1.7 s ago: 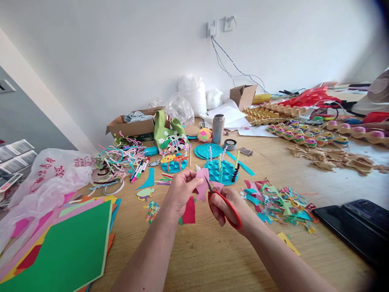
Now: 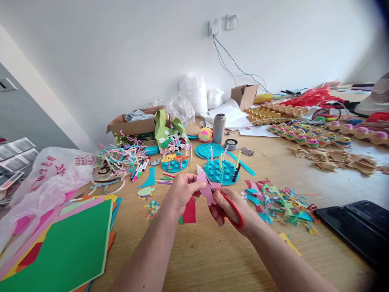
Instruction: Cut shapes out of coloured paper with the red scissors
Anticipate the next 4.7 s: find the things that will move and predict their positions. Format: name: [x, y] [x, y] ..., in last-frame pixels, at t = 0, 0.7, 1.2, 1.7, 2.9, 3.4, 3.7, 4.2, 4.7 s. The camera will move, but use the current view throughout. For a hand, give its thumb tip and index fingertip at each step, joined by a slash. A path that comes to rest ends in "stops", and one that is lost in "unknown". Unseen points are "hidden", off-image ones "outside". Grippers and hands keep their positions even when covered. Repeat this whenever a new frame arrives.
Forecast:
right hand: [211, 192]/[211, 208] [211, 191]/[211, 205] [210, 191]/[211, 208] [209, 193]/[208, 205] [208, 193]/[211, 207] [208, 193]/[211, 207] [207, 196]/[211, 206] [207, 196]/[210, 205] [205, 199]/[209, 203]

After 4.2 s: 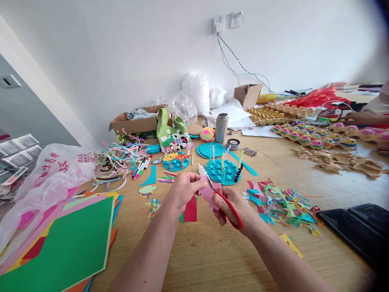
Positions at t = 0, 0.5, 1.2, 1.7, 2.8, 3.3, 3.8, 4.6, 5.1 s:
pink paper piece: [207, 191] [206, 191] [206, 192] [206, 193] [206, 194] [204, 195] [204, 195] [202, 195] [198, 195]

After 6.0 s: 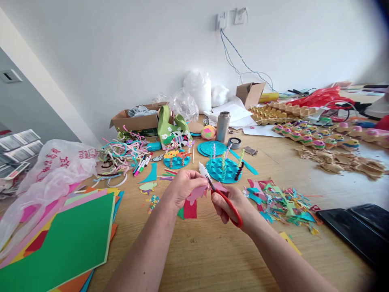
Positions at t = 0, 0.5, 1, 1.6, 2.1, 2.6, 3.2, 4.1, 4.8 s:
left hand: [211, 182]/[207, 183] [211, 183]/[207, 184] [211, 183]/[207, 185] [210, 183]/[207, 184] [208, 182]/[205, 183] [207, 184]/[204, 185] [207, 185]/[204, 186] [206, 185]/[204, 186] [205, 188]/[202, 188]
right hand: [205, 199]/[212, 202] [205, 198]/[212, 203] [205, 197]/[212, 203] [205, 200]/[212, 201] [205, 201]/[214, 204] [205, 200]/[213, 205] [204, 204]/[215, 208] [205, 198]/[218, 211] [204, 208]/[214, 209]

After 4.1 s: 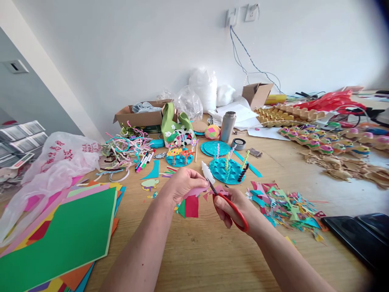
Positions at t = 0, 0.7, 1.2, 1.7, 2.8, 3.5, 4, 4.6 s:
red-handled scissors: [224, 201] [223, 204] [222, 206] [255, 186] [249, 213] [223, 193] [225, 195] [206, 201]
pink paper piece: [196, 191] [194, 192] [192, 193] [192, 187] [204, 178] [160, 178] [150, 184] [150, 184]
left hand: [210, 185]/[207, 186] [209, 188]/[206, 187] [206, 188]/[204, 188] [206, 179]/[202, 178] [201, 171]/[197, 170] [158, 177]/[156, 174] [134, 194]/[129, 180] [169, 234]/[173, 225]
right hand: [209, 198]/[221, 211] [207, 208]/[217, 209] [206, 210]/[216, 207] [235, 181]/[246, 197] [228, 202]/[238, 202] [210, 186]/[220, 186] [214, 185]/[224, 186] [202, 196]/[204, 192]

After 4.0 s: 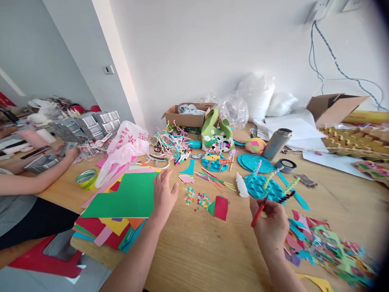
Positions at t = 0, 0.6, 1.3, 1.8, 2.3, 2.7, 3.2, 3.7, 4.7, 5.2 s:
red-handled scissors: [259, 212] [236, 211] [225, 206] [225, 205] [239, 208] [244, 207] [246, 211] [233, 212] [233, 212] [238, 213]
red paper rectangle: [221, 208] [221, 208] [221, 207] [221, 207] [224, 207] [223, 210] [223, 214] [215, 201] [217, 219] [219, 215]
left hand: [175, 183]/[173, 171] [198, 223]/[203, 218] [213, 224]/[218, 225] [215, 224]/[218, 225] [213, 225]/[220, 224] [220, 215]/[217, 214] [219, 218]/[214, 220] [215, 206]/[211, 210] [216, 207]/[216, 211] [216, 209]/[211, 215]
right hand: [249, 199]/[260, 203] [233, 205]/[236, 202] [226, 203]/[225, 201] [225, 203]/[227, 201] [229, 199]/[234, 201] [230, 203]/[233, 200] [231, 204]/[238, 203] [217, 213]/[227, 208] [217, 213]/[228, 208] [223, 208]/[232, 205]

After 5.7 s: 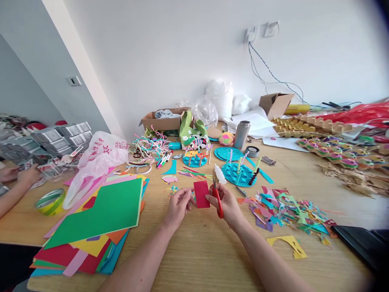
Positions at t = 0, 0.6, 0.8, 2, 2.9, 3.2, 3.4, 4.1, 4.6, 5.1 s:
red-handled scissors: [218, 197] [217, 198] [215, 200] [223, 189] [223, 199] stops
red paper rectangle: [202, 194] [201, 195] [199, 197] [204, 162] [208, 171] stops
left hand: [192, 191]/[195, 193] [199, 196]/[198, 197] [200, 198]/[195, 203] [211, 166]/[208, 166] [215, 176]/[211, 177] [216, 177]/[213, 179] stops
right hand: [204, 197]/[212, 193] [203, 199]/[212, 195] [202, 200]/[210, 196] [216, 179]/[216, 189] [211, 188]/[216, 199] stops

